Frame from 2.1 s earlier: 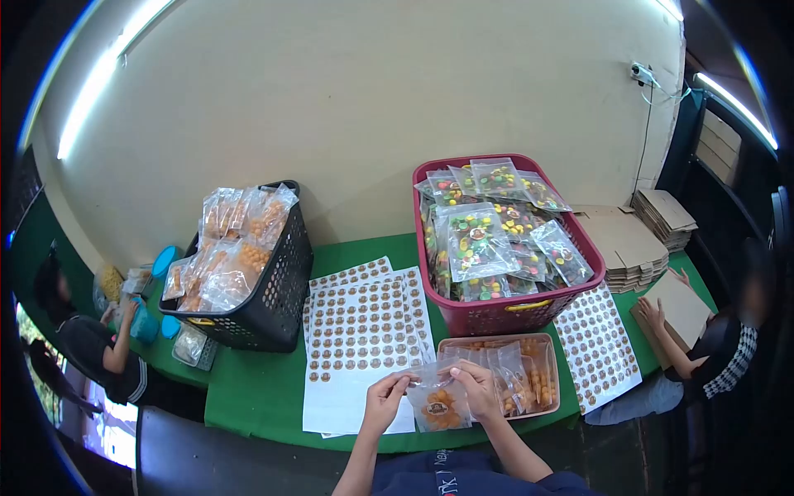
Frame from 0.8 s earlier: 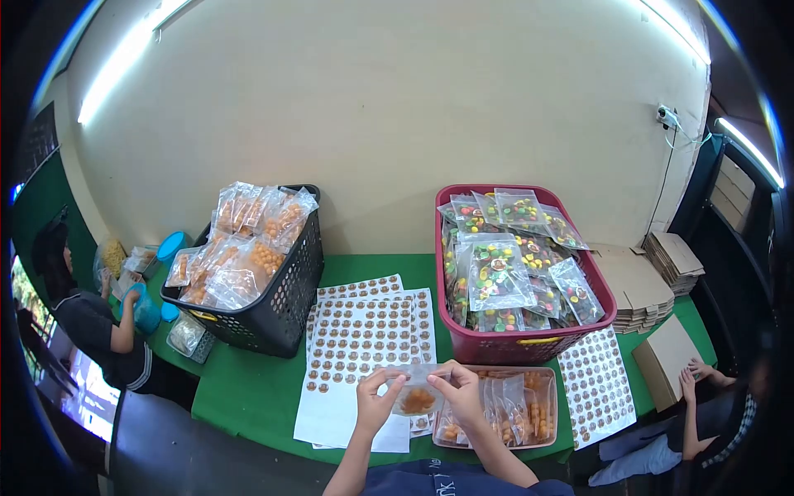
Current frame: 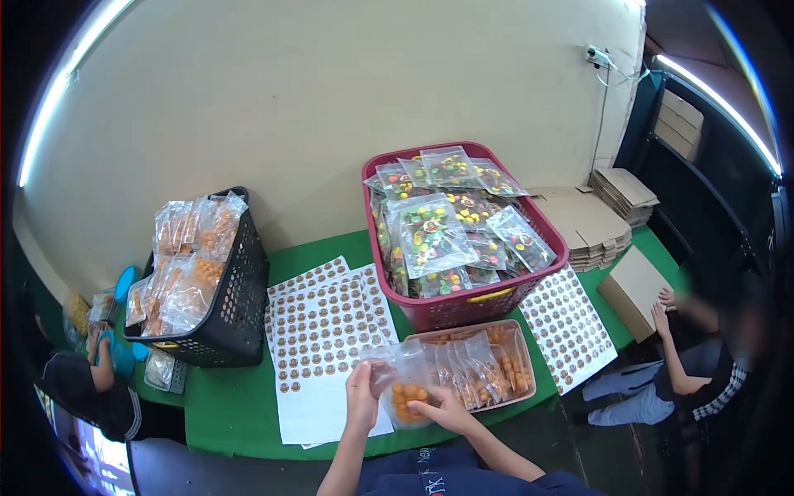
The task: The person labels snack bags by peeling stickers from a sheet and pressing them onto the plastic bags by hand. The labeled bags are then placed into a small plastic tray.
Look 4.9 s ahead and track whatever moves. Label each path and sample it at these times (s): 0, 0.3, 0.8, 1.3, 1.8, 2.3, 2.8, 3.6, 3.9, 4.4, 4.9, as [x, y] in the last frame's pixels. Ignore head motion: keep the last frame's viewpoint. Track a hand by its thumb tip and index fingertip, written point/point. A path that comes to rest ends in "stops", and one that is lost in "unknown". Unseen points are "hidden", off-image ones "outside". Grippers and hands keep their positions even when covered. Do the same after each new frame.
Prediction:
clear bag of orange snacks: [404, 387] [508, 350] [511, 361] [503, 359] [504, 358] [502, 360] [502, 360] [502, 360] hidden hidden hidden
left hand: [362, 364]/[378, 361] [476, 400]/[472, 377] [486, 400]/[488, 389] [482, 401]/[478, 376] [485, 402]/[477, 373] [486, 402]/[481, 375] [444, 403]/[421, 374] [415, 410]/[397, 386] [326, 406]/[306, 395] [232, 392]/[219, 383] [142, 314]/[137, 310]
right hand: [411, 403]/[407, 388] [505, 373]/[510, 364] [500, 384]/[512, 374] [486, 382]/[498, 369] [494, 379]/[502, 371] [491, 378]/[495, 367] [481, 377]/[489, 364] [488, 367]/[495, 356] [486, 352]/[481, 355] [345, 341]/[348, 358] [357, 336]/[356, 333]

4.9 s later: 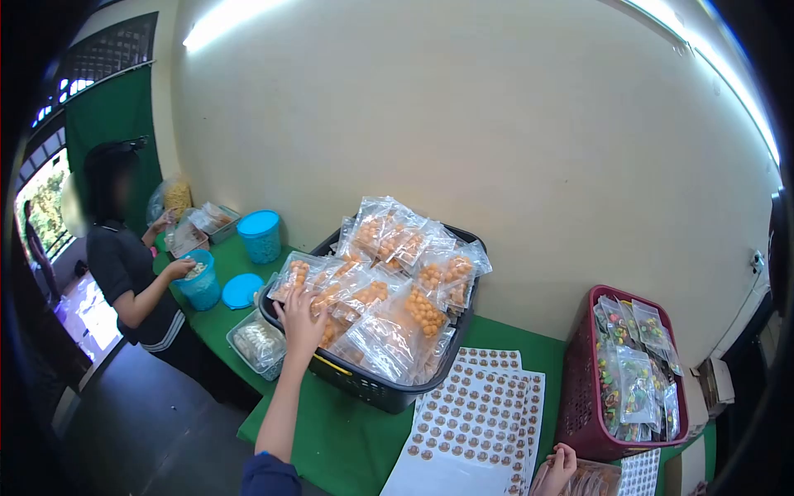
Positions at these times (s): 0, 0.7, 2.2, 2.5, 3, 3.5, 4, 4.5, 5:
clear bag of orange snacks: [330, 283] [307, 270] [371, 456] [434, 472] [383, 467] [330, 456] [297, 446] [318, 442] [322, 438]
left hand: [323, 314]/[313, 303] [302, 318]/[292, 293] [343, 453]/[344, 444] [313, 443]/[315, 439] [356, 489]/[363, 495] [317, 447]/[331, 446] [283, 439]/[295, 436] [306, 433]/[318, 431] [309, 431]/[319, 426]
right hand: [560, 451]/[557, 448] [523, 458]/[521, 455] [389, 469]/[393, 467] [448, 476]/[444, 479] [414, 475]/[408, 478] [362, 483]/[357, 479] [425, 455]/[432, 453] stops

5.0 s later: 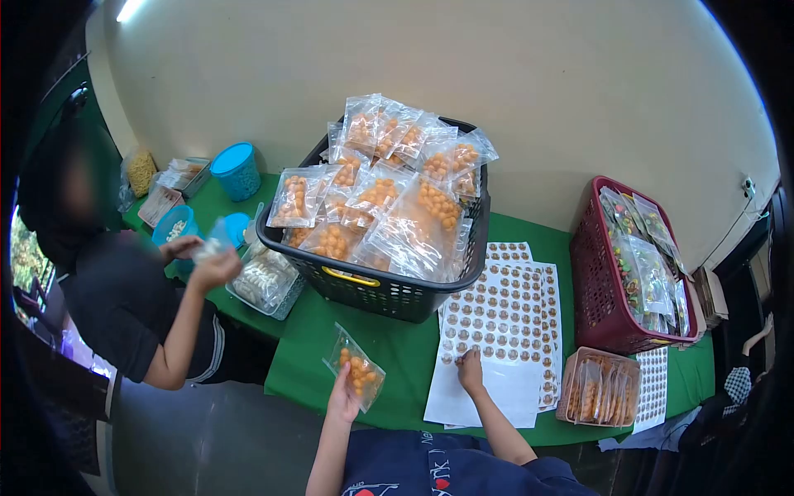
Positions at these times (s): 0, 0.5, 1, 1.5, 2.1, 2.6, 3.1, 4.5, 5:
clear bag of orange snacks: [355, 368] [349, 374] [373, 379] [398, 375] [423, 369] [426, 365] [431, 368] [558, 379] [613, 383]
round brown sticker: [459, 361] [459, 362] [459, 362] [441, 379] [421, 379] [427, 376] [431, 376] hidden hidden
left hand: [345, 364]/[353, 355] [340, 371]/[348, 362] [371, 378]/[375, 370] [393, 377]/[395, 369] [405, 371]/[414, 368] [415, 371]/[420, 361] [429, 379]/[425, 364] [549, 381]/[547, 378] [609, 393]/[606, 388]
right hand: [459, 361]/[466, 358] [461, 364]/[465, 361] [461, 362]/[464, 360] [446, 380]/[442, 372] [430, 380]/[441, 370] [435, 378]/[453, 357] [437, 378]/[456, 361] [567, 388]/[565, 382] [621, 393]/[619, 385]

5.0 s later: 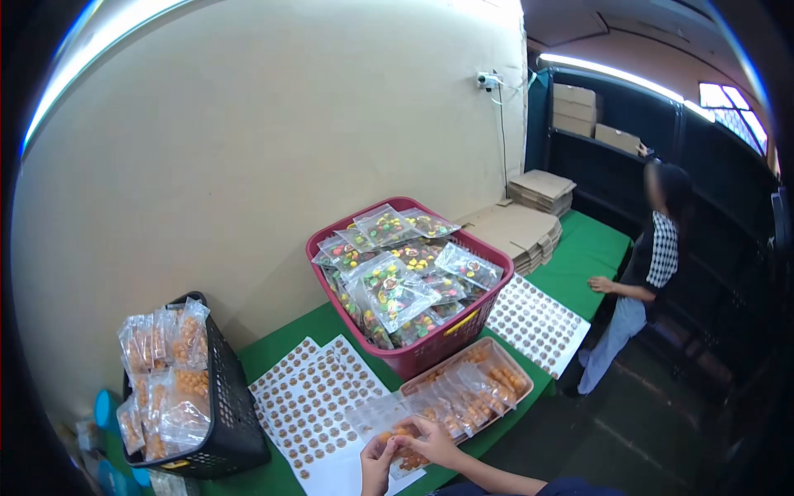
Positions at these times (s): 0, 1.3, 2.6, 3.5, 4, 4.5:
clear bag of orange snacks: [387, 432] [413, 421] [465, 423] [451, 424] [458, 428] [444, 428]
round brown sticker: hidden hidden [467, 428] [452, 426] [460, 431] [446, 433]
left hand: [392, 441]/[394, 434] [415, 428]/[418, 429] [450, 411]/[452, 412] [436, 414]/[434, 412] [450, 412]/[450, 413] [429, 420]/[429, 418]
right hand: [396, 438]/[398, 428] [424, 426]/[419, 422] [467, 411]/[461, 405] [449, 408]/[443, 406] [457, 409]/[452, 406] [444, 408]/[440, 407]

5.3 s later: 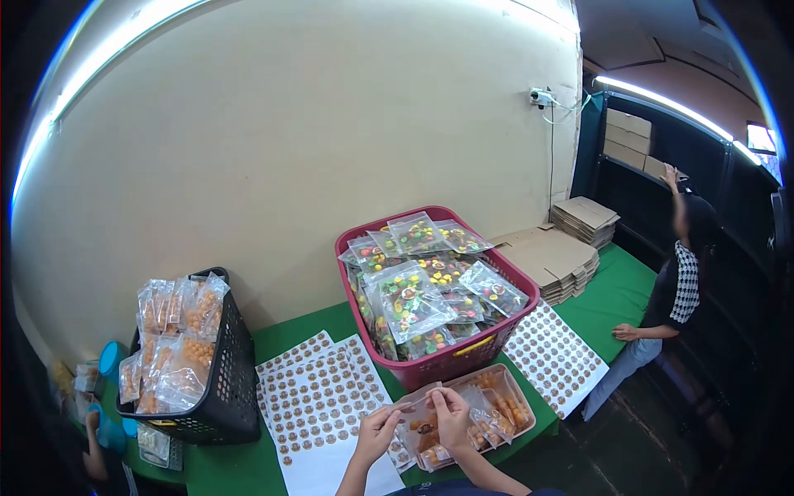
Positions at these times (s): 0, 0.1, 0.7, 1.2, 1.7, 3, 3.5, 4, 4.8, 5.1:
clear bag of orange snacks: [419, 419] [410, 421] [398, 407] [432, 441] [459, 457] [485, 404] [485, 404] [502, 409] stops
left hand: [398, 413]/[409, 406] [389, 411]/[400, 404] [397, 420]/[393, 406] [414, 416]/[416, 418] [455, 418]/[457, 425] [487, 432]/[480, 414] [489, 435]/[481, 412] [485, 438]/[485, 415] [486, 447]/[486, 435] [494, 450]/[490, 428]
right hand: [436, 394]/[428, 396] [430, 394]/[423, 395] [406, 428]/[405, 409] [439, 434]/[435, 432] [488, 448]/[473, 440] [488, 426]/[496, 408] [491, 422]/[501, 408] [502, 419]/[508, 411] [505, 422]/[509, 418] [498, 429]/[508, 417]

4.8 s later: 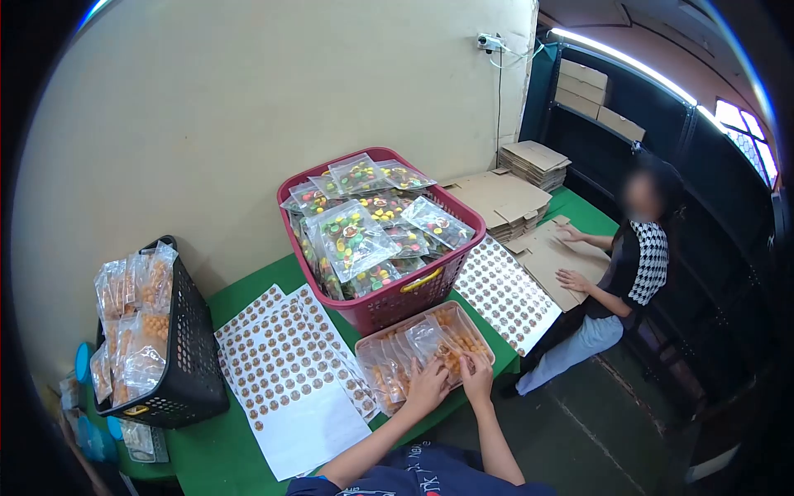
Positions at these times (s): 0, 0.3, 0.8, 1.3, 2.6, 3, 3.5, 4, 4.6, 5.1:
clear bag of orange snacks: [454, 351] [453, 349] [429, 347] hidden hidden hidden hidden hidden hidden hidden
clear bag of orange snacks: [102, 372] [102, 372] [102, 372] [102, 372] [87, 366] [195, 437] [207, 454] [181, 464] stops
left hand: [447, 386]/[446, 374] [455, 389]/[448, 366] [319, 411]/[300, 400] [226, 452]/[215, 445] [94, 386]/[83, 386] [203, 464]/[191, 445] [204, 466]/[211, 461] [175, 472]/[177, 463] [175, 470]/[180, 463] [178, 469]/[183, 463]
right hand: [463, 358]/[466, 355] [457, 367]/[465, 354] [433, 360]/[430, 363] [306, 384]/[306, 389] [232, 437]/[233, 437] [210, 449]/[210, 452] [237, 447]/[244, 453] [263, 431]/[260, 425] [262, 433]/[256, 422] [266, 426]/[265, 425]

